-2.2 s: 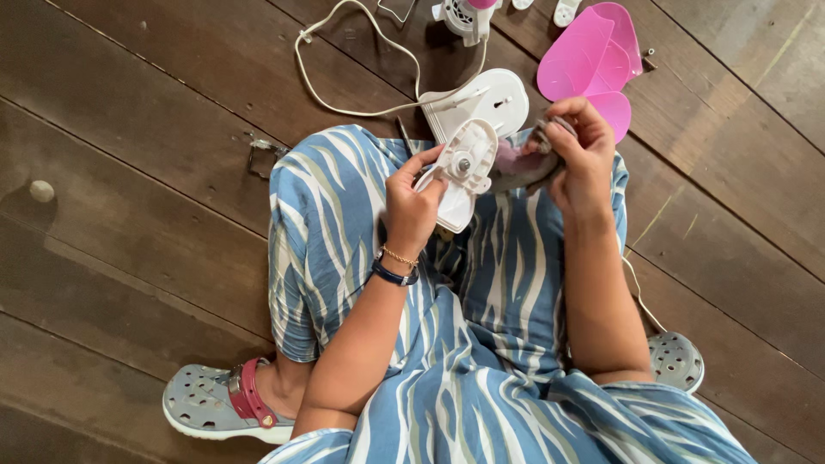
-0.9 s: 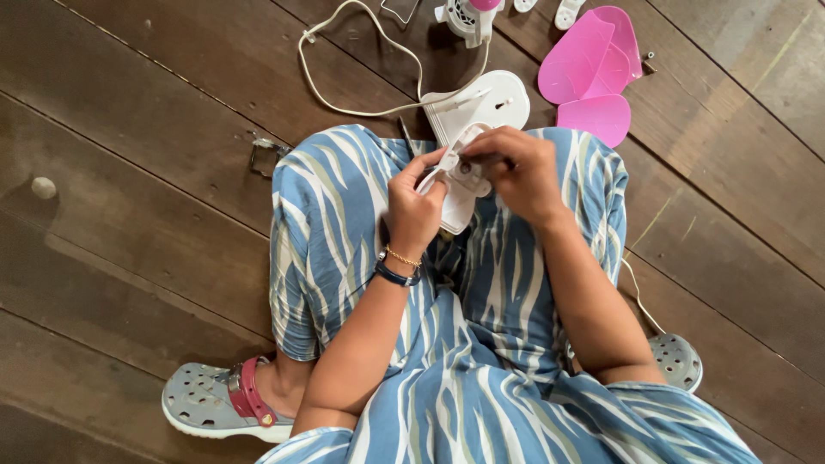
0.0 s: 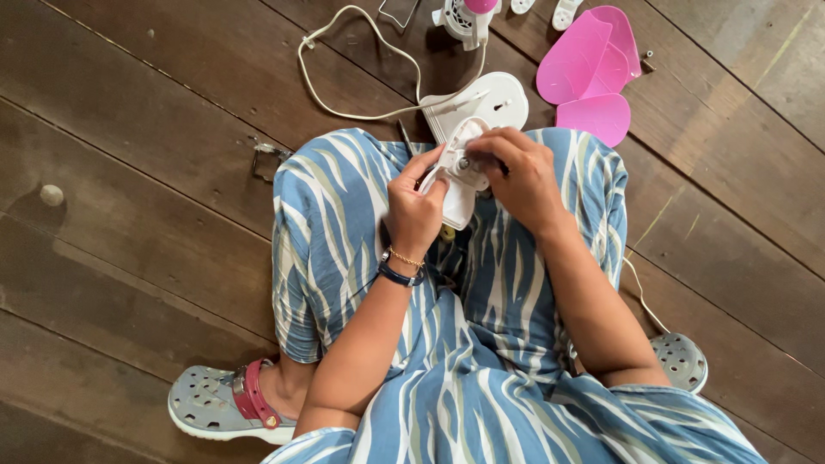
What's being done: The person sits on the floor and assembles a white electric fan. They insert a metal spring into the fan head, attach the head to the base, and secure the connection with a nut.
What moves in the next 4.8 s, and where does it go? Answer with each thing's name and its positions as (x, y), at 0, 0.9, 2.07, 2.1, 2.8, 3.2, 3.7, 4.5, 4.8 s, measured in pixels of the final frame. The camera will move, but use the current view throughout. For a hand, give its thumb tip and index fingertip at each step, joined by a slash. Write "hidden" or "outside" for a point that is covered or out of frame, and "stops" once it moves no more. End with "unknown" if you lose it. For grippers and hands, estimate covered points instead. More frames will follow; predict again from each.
grey-purple cleaning cloth: (483, 162) (480, 153) (479, 160) (479, 162) (495, 152) (498, 149) (493, 155) (486, 154) (472, 165)
left hand: (445, 176)/(447, 146) (445, 176)/(447, 148) (442, 172)/(443, 145) (441, 170)/(442, 145) (419, 155)/(437, 134) (425, 153)/(446, 136) (431, 158)/(451, 143) (437, 159)/(450, 138) (437, 153)/(447, 138)
right hand: (485, 161)/(474, 147) (492, 145)/(480, 129) (495, 155)/(487, 142) (491, 159)/(484, 148) (495, 138)/(509, 117) (484, 148)/(485, 130) (485, 145)/(480, 134) (477, 150)/(479, 138) (463, 158)/(462, 150)

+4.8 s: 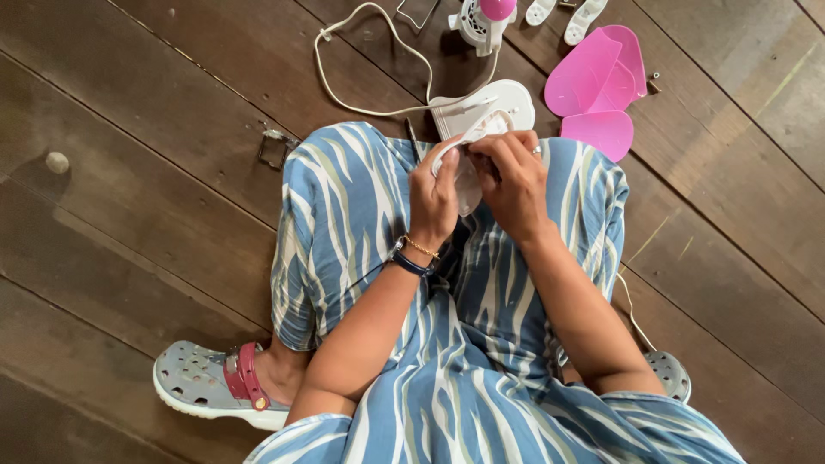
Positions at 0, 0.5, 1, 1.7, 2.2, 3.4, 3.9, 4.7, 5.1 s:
grey-purple cleaning cloth: (485, 164) (477, 176) (486, 174) (491, 175) (484, 180) (509, 166) (490, 174) (486, 184) (488, 196)
left hand: (452, 151)/(461, 138) (444, 152)/(460, 141) (442, 157)/(457, 143) (443, 157)/(460, 142) (443, 159)/(462, 143) (441, 154)/(454, 131) (448, 160)/(455, 135) (446, 160)/(455, 138) (444, 153)/(458, 154)
right hand: (477, 157)/(477, 149) (470, 171)/(466, 163) (471, 165)/(470, 160) (475, 166)/(474, 158) (478, 173)/(470, 166) (495, 162)/(497, 153) (481, 165)/(477, 159) (482, 171)/(472, 173) (484, 198)/(481, 192)

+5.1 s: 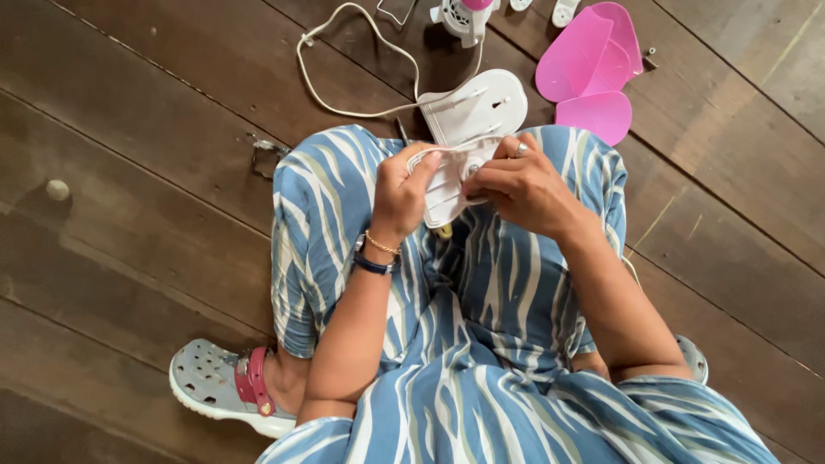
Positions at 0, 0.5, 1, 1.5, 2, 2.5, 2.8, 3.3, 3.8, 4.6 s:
grey-purple cleaning cloth: (481, 197) (477, 201) (486, 201) (506, 176) (501, 168) (497, 170) (505, 166) (534, 131) (509, 151) (513, 145)
right hand: (478, 199)/(473, 193) (477, 208)/(469, 197) (501, 205)/(476, 197) (495, 180)/(493, 169) (485, 163)/(491, 160) (485, 169)/(492, 166) (489, 161)/(496, 160) (541, 115)/(552, 102) (499, 136)/(494, 130) (500, 139)/(510, 126)

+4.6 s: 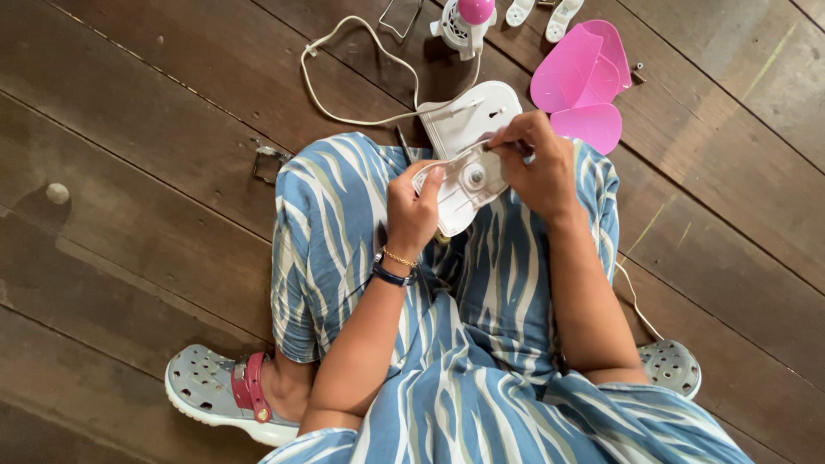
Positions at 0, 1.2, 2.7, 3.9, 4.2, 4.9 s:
right hand: (500, 144)/(510, 131) (527, 136)/(540, 124) (501, 146)/(525, 125) (493, 161)/(511, 141) (487, 156)/(502, 140) (489, 165)/(489, 144)

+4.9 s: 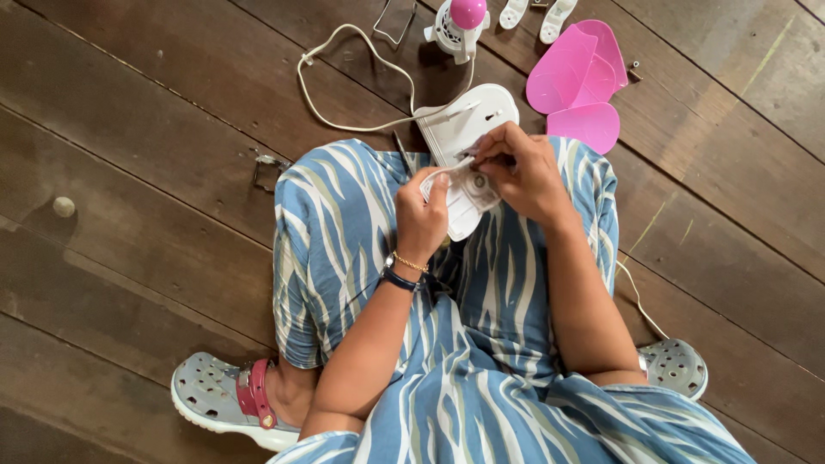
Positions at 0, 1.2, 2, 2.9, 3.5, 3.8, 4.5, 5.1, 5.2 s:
white plastic fan clamp piece: (464, 193) (479, 239) (498, 302) (488, 284) (487, 298) (485, 302) (492, 290) (490, 296) (492, 299)
grey-purple cleaning cloth: (496, 159) (500, 188) (531, 346) (542, 317) (514, 333) (511, 329) (538, 316) (521, 309) (538, 319)
left hand: (444, 176)/(450, 175) (452, 209)/(466, 210) (498, 320)/(483, 229) (490, 267)/(502, 245) (497, 282)/(514, 265) (494, 286)/(510, 274) (501, 274)/(512, 254) (502, 283)/(511, 256) (507, 285)/(516, 261)
right hand: (486, 168)/(485, 147) (519, 206)/(522, 201) (523, 324)/(539, 314) (524, 306)/(536, 289) (523, 322)/(500, 314) (519, 329)/(493, 317) (529, 307)/(523, 298) (537, 317)/(512, 311) (540, 309)/(523, 307)

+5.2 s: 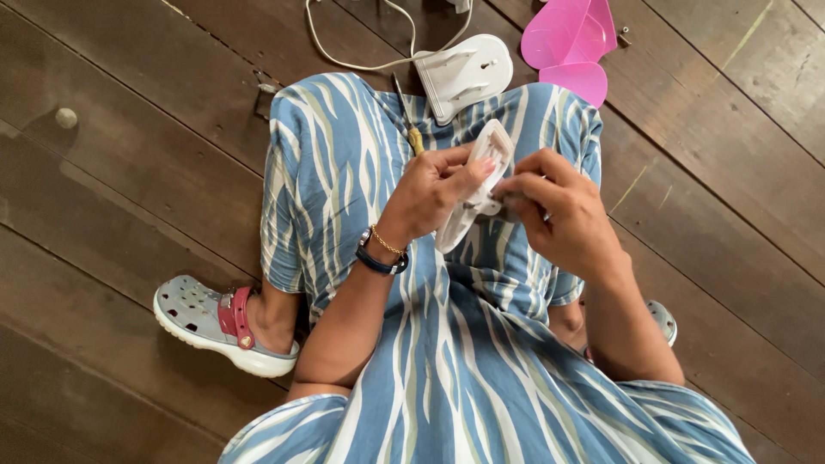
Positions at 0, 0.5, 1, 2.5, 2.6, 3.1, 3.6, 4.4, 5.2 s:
white plastic fan clamp piece: (474, 189) (475, 188) (469, 157) (462, 172) (461, 174) (455, 173) (464, 179) (466, 182) (461, 171)
grey-purple cleaning cloth: (514, 206) (496, 212) (492, 195) (468, 196) (465, 199) (499, 193) (467, 202) (473, 205) (470, 192)
left hand: (488, 164)/(498, 160) (494, 164)/(498, 149) (481, 165)/(481, 117) (469, 133)/(475, 154) (471, 136)/(481, 151) (456, 137)/(468, 168) (477, 144)/(483, 141) (480, 146)/(486, 151) (473, 132)/(479, 152)
right hand: (517, 201)/(501, 191) (515, 217)/(490, 205) (519, 209)/(492, 199) (477, 202)/(463, 185) (482, 214)/(461, 191) (494, 187)/(491, 176) (476, 212)/(464, 194) (491, 215)/(470, 200) (487, 210)/(465, 186)

